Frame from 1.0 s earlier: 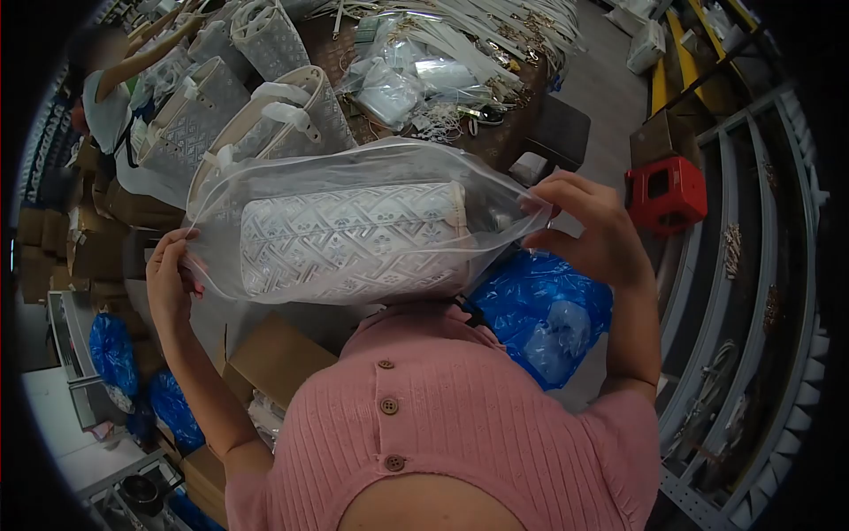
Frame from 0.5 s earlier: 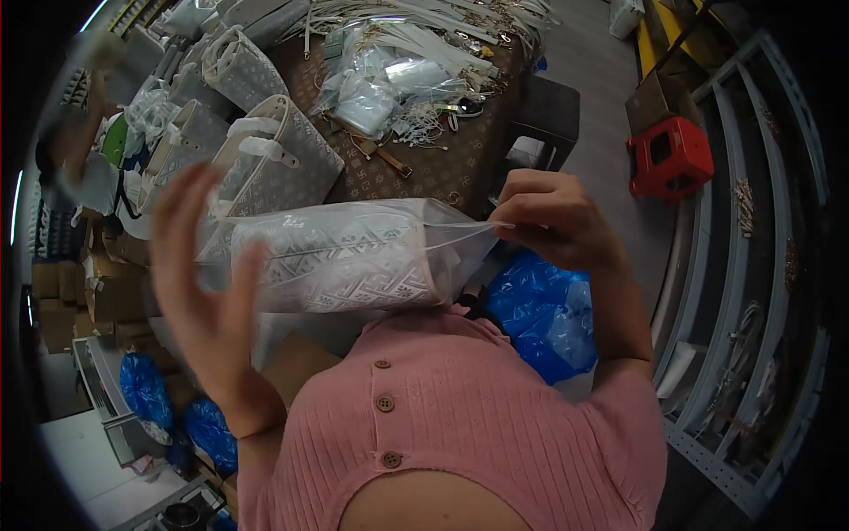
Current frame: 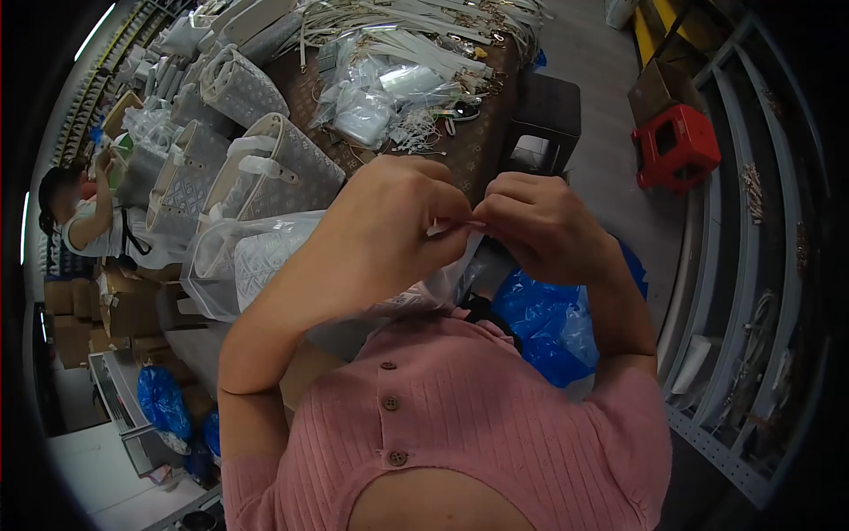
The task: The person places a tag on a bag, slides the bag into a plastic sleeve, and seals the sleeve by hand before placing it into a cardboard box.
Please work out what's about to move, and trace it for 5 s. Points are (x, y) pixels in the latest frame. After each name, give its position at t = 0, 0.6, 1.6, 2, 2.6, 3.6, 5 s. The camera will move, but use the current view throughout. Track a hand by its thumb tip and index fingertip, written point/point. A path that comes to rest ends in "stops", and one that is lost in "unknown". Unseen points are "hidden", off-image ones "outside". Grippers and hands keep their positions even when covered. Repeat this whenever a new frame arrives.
white patterned handbag in a clear plastic sleeve: (318, 263) (332, 274) (282, 316) (320, 322) (312, 315) (297, 321) (294, 448)
left hand: (455, 232)/(454, 222) (303, 259)/(306, 246) (226, 332)/(222, 323) (232, 353)/(226, 343) (238, 351)/(231, 341) (231, 322)/(227, 317) (319, 479)/(287, 472)
right hand: (482, 231)/(483, 221) (503, 220)/(501, 217) (360, 281)/(354, 279) (336, 279)/(329, 264) (333, 277)/(325, 264) (408, 282)/(428, 281) (260, 407)/(258, 401)

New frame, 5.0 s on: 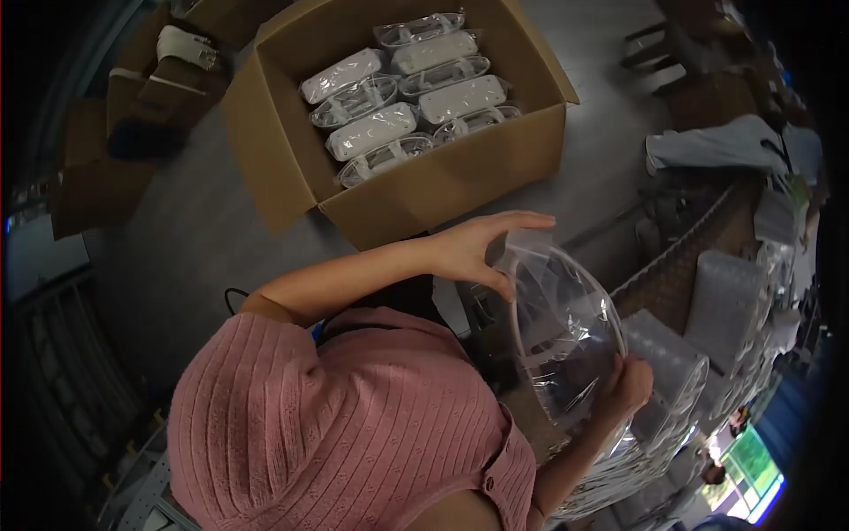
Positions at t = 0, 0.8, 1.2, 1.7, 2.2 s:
white patterned handbag in a clear plastic sleeve: (564, 335) (466, 120) (457, 75) (420, 27) (311, 44)
left hand: (504, 313)/(550, 244) (417, 144)/(384, 120) (408, 91)/(382, 79) (344, 68)/(331, 60) (351, 92)/(339, 80)
right hand: (620, 359)/(624, 360) (492, 134)/(497, 108) (482, 112)/(474, 101) (449, 35)/(452, 21) (331, 47)/(322, 46)

